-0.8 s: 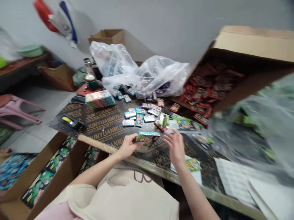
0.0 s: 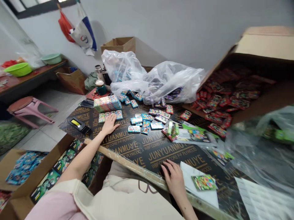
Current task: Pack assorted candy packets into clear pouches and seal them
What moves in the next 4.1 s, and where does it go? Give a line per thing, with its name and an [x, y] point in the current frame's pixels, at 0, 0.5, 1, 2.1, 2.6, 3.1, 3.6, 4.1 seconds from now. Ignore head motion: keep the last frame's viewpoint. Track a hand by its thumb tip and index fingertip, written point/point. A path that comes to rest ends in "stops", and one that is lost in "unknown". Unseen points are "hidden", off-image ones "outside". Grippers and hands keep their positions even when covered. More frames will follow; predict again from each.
empty clear pouch with green-black print and white label: [191, 134] [191, 134] [192, 136] [169, 157] [159, 151] [156, 156] [163, 153] [163, 150]
left hand: [117, 124]/[115, 116] [131, 134]/[130, 128] [144, 152]/[145, 147] [164, 165]/[170, 155] [161, 153]/[163, 151] [159, 149]/[150, 154] [160, 144]/[152, 149] [160, 149]/[158, 148]
right hand: [162, 165]/[161, 163] [187, 148]/[185, 139] [191, 148]/[184, 143] [166, 152]/[171, 151] unknown

